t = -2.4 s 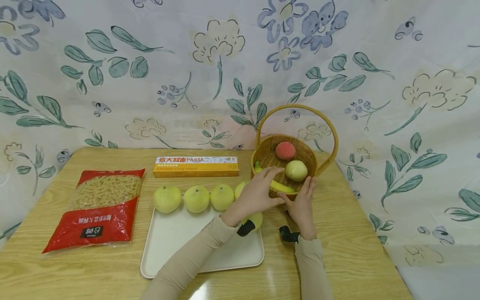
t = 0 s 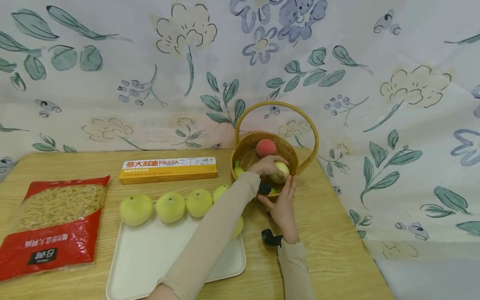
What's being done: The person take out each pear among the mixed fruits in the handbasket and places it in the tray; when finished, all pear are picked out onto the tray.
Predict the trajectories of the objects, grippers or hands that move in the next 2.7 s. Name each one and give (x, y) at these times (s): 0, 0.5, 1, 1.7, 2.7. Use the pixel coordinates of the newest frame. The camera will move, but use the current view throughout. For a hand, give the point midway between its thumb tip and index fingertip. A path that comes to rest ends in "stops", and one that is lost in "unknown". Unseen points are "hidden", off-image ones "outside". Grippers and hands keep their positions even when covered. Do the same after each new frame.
pale yellow-green pear: (280, 172) (274, 167) (259, 169) (227, 184) (199, 227)
left hand: (280, 169) (276, 161) (261, 162) (230, 177) (200, 218)

